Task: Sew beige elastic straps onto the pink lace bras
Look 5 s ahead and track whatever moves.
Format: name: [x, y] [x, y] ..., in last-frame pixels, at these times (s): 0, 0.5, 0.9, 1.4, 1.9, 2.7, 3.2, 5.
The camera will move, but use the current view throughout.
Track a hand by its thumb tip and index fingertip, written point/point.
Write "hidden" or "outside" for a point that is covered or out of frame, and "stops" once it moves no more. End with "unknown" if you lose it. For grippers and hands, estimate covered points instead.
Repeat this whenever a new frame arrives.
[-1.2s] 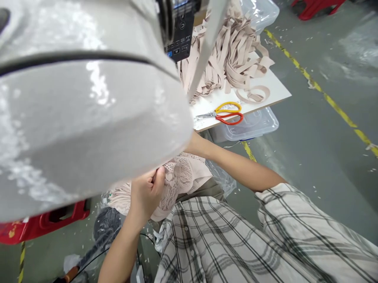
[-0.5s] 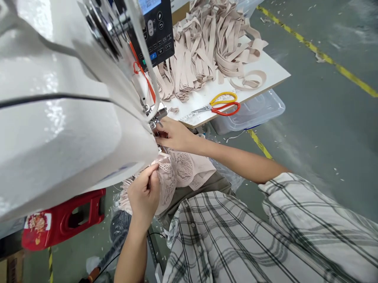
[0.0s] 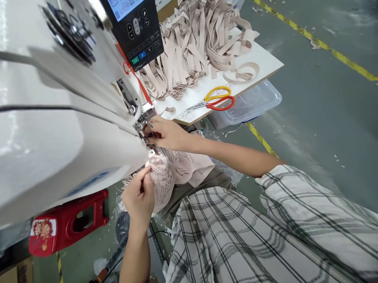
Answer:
pink lace bra with beige strap: [162, 176] [161, 177] [159, 179] [160, 179] [161, 181] [158, 177] [155, 177] [363, 253]
left hand: [146, 176]/[149, 168] [146, 175]/[146, 167] [146, 171]/[148, 163] [146, 170]/[150, 163] [147, 171]/[149, 162] [139, 173]/[140, 167] [134, 175]/[136, 171] [312, 258]/[276, 235]

